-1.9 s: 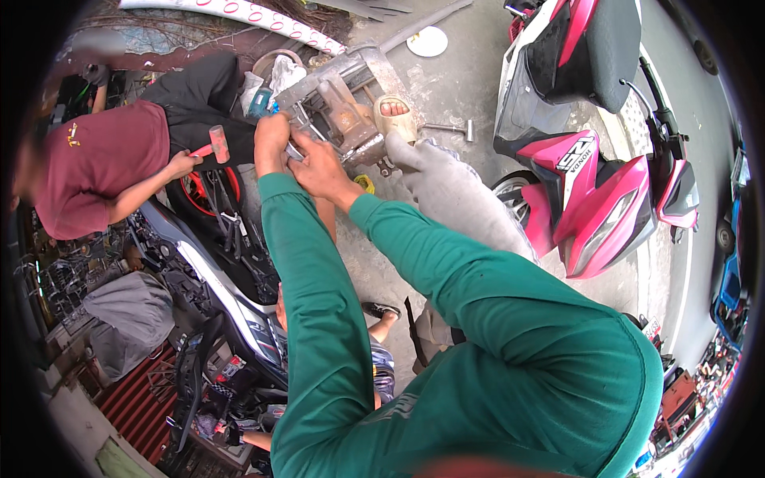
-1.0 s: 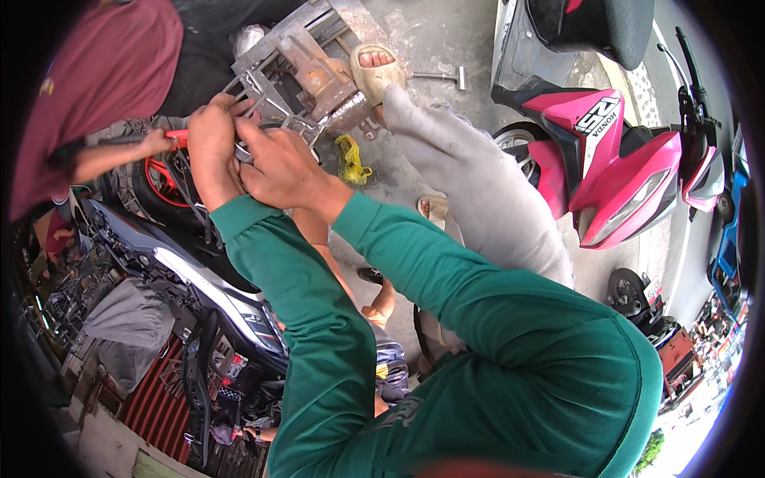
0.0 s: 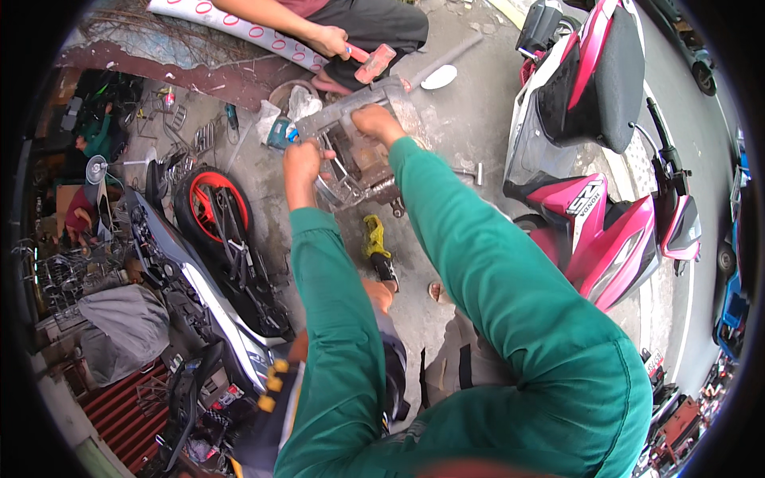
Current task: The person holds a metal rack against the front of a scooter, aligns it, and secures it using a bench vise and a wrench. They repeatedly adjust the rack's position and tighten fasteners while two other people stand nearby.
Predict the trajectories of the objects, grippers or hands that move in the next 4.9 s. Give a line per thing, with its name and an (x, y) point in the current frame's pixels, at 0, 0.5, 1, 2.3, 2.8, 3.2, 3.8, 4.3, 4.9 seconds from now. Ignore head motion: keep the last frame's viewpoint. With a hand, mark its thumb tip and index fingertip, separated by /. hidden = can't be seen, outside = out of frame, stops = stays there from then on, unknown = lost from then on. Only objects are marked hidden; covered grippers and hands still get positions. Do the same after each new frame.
chrome metal luggage rack: (338, 165) (328, 170) (337, 173) (342, 184) (321, 170) (292, 220) (294, 295) (336, 307) (370, 312)
left hand: (314, 141)/(320, 142) (308, 144)/(312, 154) (309, 149)/(312, 163) (312, 172)/(317, 173) (291, 154)/(291, 165) (249, 211)/(257, 211) (240, 299)/(249, 290) (298, 328)/(299, 318) (357, 343)/(359, 340)
right hand: (353, 114)/(356, 130) (321, 204)/(324, 197) (313, 215)/(321, 210) (323, 237)/(330, 226) (290, 213)/(300, 213) (256, 282)/(263, 276) (274, 370)/(277, 359) (372, 342)/(377, 320) (386, 290)/(398, 293)

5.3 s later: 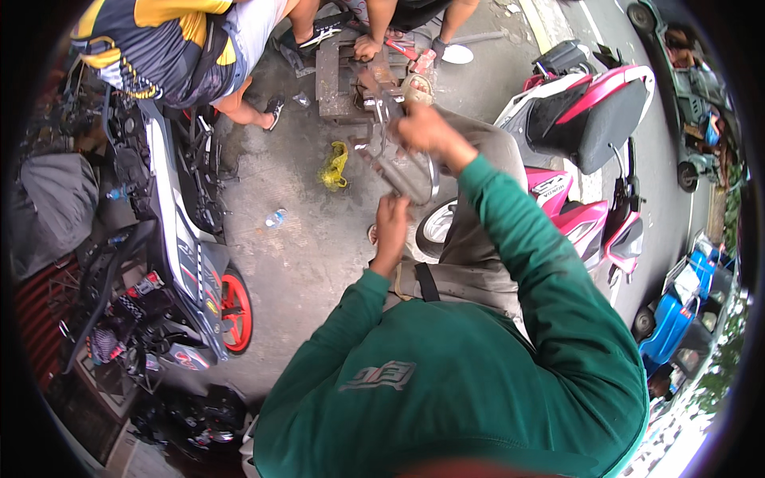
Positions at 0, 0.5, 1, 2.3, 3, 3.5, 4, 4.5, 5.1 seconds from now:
chrome metal luggage rack: (394, 149) (395, 63) (416, 53) (416, 50) (413, 50) (414, 52) (417, 66) (418, 75) (416, 65)
left hand: (403, 196)/(404, 196) (445, 76)/(427, 89) (461, 51)/(450, 64) (457, 52)/(449, 54) (463, 40)/(454, 44) (466, 72)/(456, 70) (464, 85)/(456, 82) (464, 98)/(458, 94) (459, 90)/(453, 88)
right hand: (397, 125)/(398, 124) (374, 41)/(380, 49) (407, 30)/(414, 36) (432, 24)/(418, 17) (424, 7)/(415, 8) (429, 20)/(421, 22) (437, 29)/(430, 31) (441, 40)/(435, 40) (435, 36)/(427, 37)

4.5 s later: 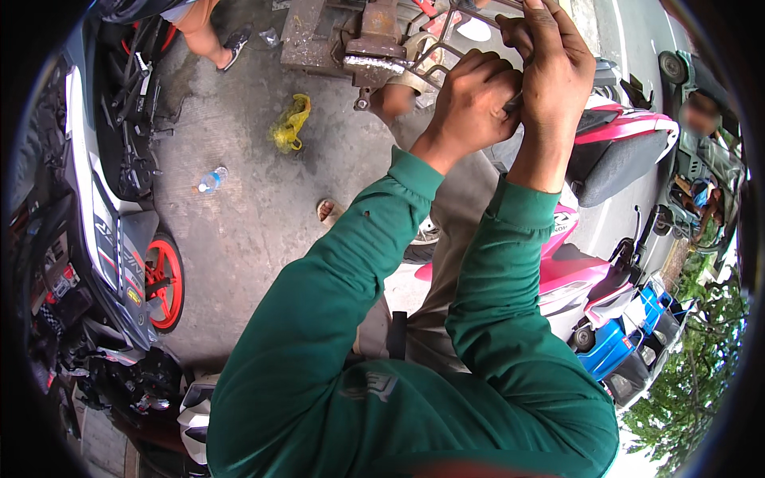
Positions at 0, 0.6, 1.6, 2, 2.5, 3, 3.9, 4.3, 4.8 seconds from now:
chrome metal luggage rack: (460, 38) (460, 20) (391, 344) (372, 380) (372, 277) (325, 154) (109, 100) (76, 97) hidden
left hand: (517, 101)/(514, 92) (514, 85)/(507, 79) (385, 392)/(383, 391) (329, 418)/(300, 368) (297, 279)/(302, 264) (237, 170)/(246, 162) (87, 158)/(95, 136) (67, 146)/(73, 137) unknown
right hand: (535, 0)/outside outside (480, 333)/(464, 312) (486, 365)/(461, 334) (481, 264)/(444, 245) (418, 79)/(405, 103) (126, 2)/(153, 25) unknown

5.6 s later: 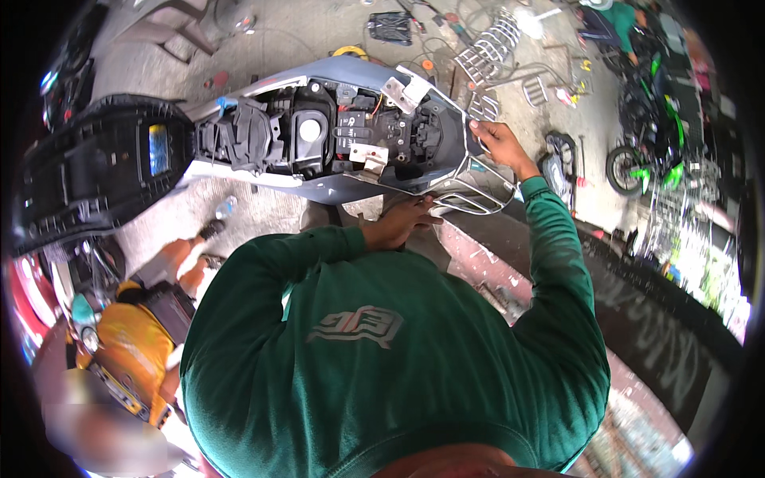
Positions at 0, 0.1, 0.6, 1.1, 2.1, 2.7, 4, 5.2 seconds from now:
chrome metal luggage rack: (457, 173) (462, 164) (480, 158) (480, 147) (478, 153) (478, 151) (472, 162) (294, 343)
left hand: (431, 197)/(436, 202) (442, 187)/(449, 192) (474, 184)/(478, 191) (462, 178)/(470, 179) (465, 177)/(471, 189) (467, 177)/(472, 191) (448, 193)/(455, 189) (310, 365)/(310, 359)
right hand: (473, 123)/(477, 143) (470, 109)/(477, 128) (471, 101)/(487, 116) (471, 95)/(485, 110) (468, 99)/(483, 116) (469, 97)/(484, 114) (485, 117)/(491, 123) (264, 345)/(275, 327)

